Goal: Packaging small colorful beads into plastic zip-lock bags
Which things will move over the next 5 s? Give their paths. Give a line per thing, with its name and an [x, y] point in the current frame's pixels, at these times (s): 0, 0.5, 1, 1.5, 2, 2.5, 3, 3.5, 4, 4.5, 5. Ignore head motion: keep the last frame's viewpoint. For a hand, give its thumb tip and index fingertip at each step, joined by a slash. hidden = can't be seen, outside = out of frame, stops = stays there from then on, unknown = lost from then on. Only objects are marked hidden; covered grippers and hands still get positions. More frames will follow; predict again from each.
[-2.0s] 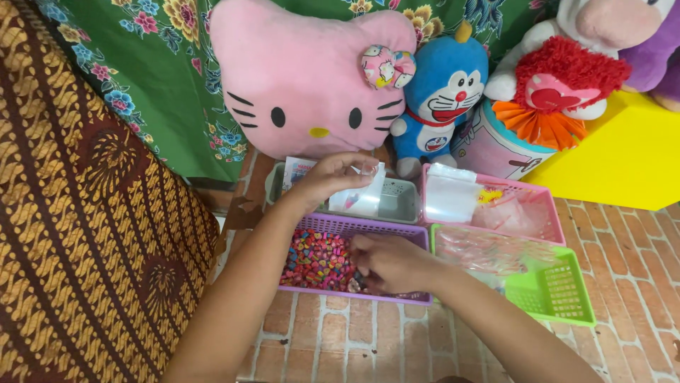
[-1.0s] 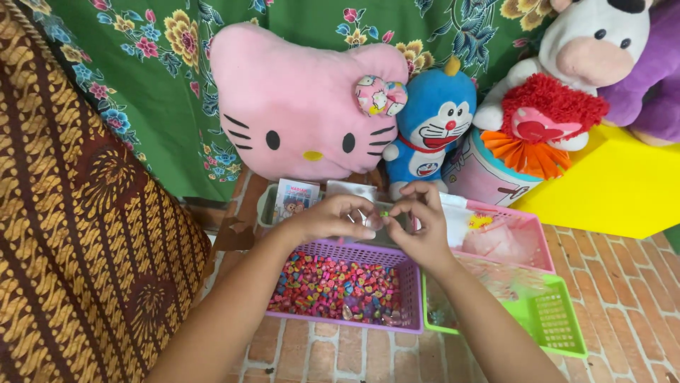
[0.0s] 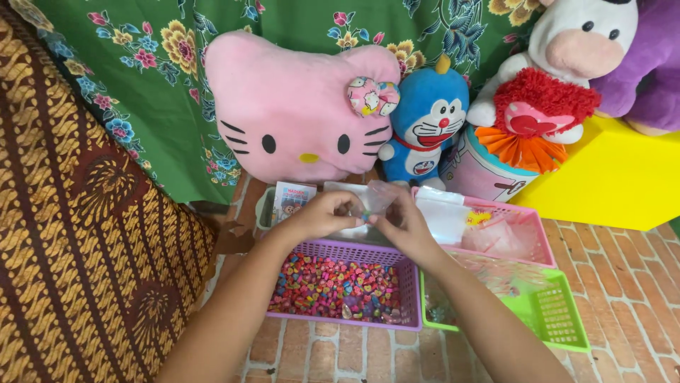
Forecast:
right hand: [373, 215]/[382, 184] [366, 227]/[367, 225] [366, 229]/[364, 227] [364, 225]/[361, 216] [364, 227]/[363, 222] [360, 229]/[361, 224] [365, 223]/[364, 222] [367, 224]/[366, 220] [363, 225]/[370, 224] [365, 228]/[370, 226] [355, 228]/[364, 226]

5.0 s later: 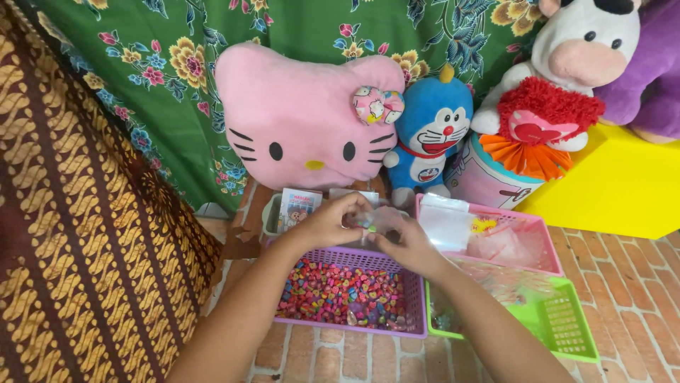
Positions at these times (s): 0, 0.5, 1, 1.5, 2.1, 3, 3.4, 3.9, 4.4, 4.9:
small clear zip-lock bag: [378, 220] [376, 215] [374, 208] [373, 208] [370, 205] [368, 207] [364, 206] [364, 207] [369, 206] [374, 204]
right hand: [361, 235]/[369, 233] [371, 238]/[380, 240] [369, 240]/[379, 238] [373, 234]/[380, 235] [372, 230]/[380, 232] [374, 235]/[381, 234] [376, 226]/[378, 226] [375, 226]/[376, 220] [376, 224]/[378, 226] [378, 220]/[382, 223]

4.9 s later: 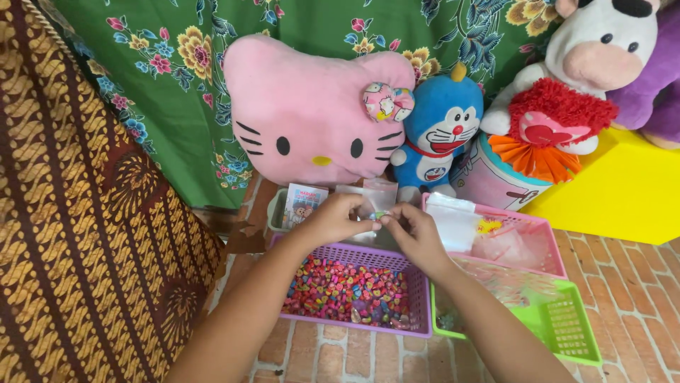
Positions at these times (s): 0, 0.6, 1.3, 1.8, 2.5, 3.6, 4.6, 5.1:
left hand: [372, 225]/[369, 218] [373, 208]/[375, 209] [373, 210]/[373, 207] [375, 204]/[371, 200] [376, 220]/[377, 191] [369, 231]/[371, 225] [375, 220]/[371, 219] [374, 216]/[374, 213]
right hand: [383, 218]/[386, 222] [380, 223]/[387, 221] [382, 217]/[385, 220] [373, 231]/[378, 229] [384, 227]/[382, 225] [377, 223]/[382, 224] [381, 219]/[386, 223] [383, 215]/[390, 223]

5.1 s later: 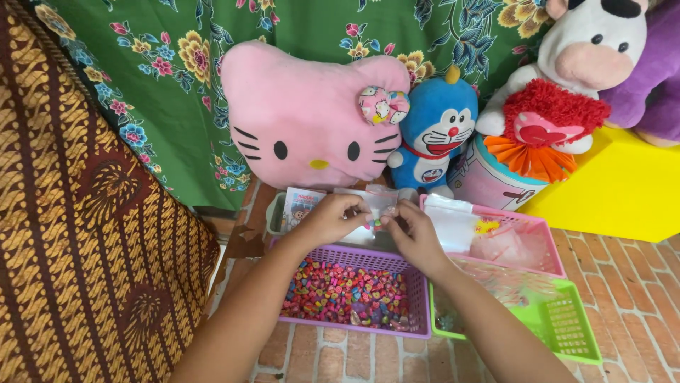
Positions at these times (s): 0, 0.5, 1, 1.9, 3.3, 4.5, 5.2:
small clear zip-lock bag: [378, 211] [379, 210] [376, 213] [371, 223] stops
right hand: [381, 217]/[388, 225] [382, 218]/[387, 224] [380, 217]/[389, 225] [383, 217]/[379, 215] [380, 223]/[380, 222] [387, 214]/[390, 217] [388, 214]/[388, 216]

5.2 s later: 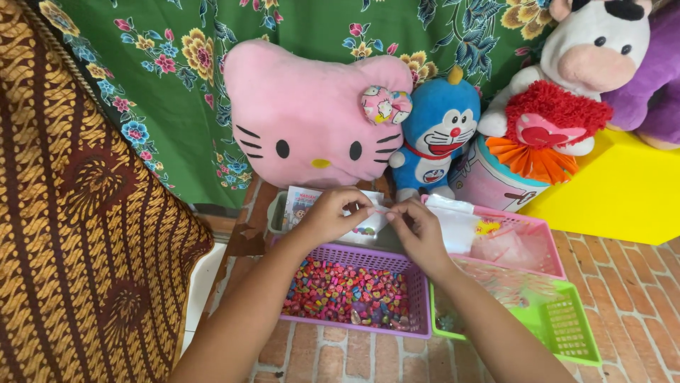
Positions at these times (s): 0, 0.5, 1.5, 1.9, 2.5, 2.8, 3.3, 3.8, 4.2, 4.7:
small clear zip-lock bag: [370, 220] [369, 219] [369, 218] [369, 218] [373, 221] [372, 219] [375, 216] [477, 227] [549, 287] [529, 292]
few small colorful beads: [363, 231] [364, 228] [365, 229] [363, 228] [364, 225] [365, 223] [366, 221] [451, 261] [530, 300] [522, 302]
left hand: [371, 210]/[373, 210] [371, 210]/[373, 209] [370, 208]/[372, 206] [370, 208]/[372, 207] [373, 218]/[376, 210] [369, 223]/[370, 214] [366, 232]/[366, 218] [362, 232]/[365, 221] stops
right hand: [389, 213]/[388, 216] [389, 214]/[389, 217] [389, 213]/[390, 217] [389, 213]/[390, 216] [386, 214]/[385, 213] [387, 213]/[385, 212] [394, 208]/[392, 206] [497, 224]/[491, 217] [585, 283]/[575, 278] [549, 294]/[542, 285]

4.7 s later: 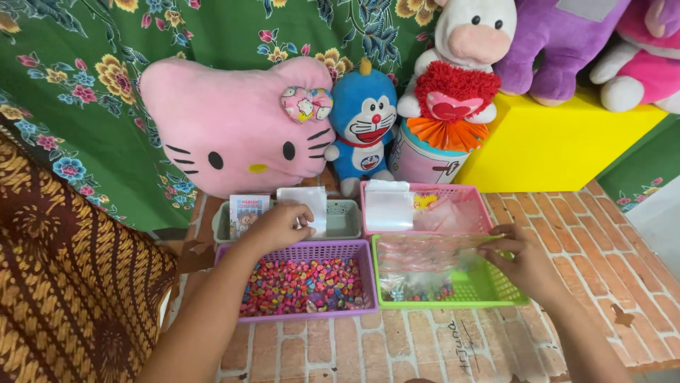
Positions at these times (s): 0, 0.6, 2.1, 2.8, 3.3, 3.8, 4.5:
left hand: [311, 233]/[311, 224] [311, 233]/[311, 224] [311, 234]/[313, 226] [312, 205]/[315, 187] [320, 216]/[307, 179] [315, 215]/[309, 185] [319, 224]/[312, 186]
right hand: [484, 254]/[478, 247] [490, 253]/[488, 240] [432, 209]/[442, 205] [325, 203]/[323, 198] [323, 214]/[316, 211] [319, 217]/[310, 202] [321, 208]/[314, 209]

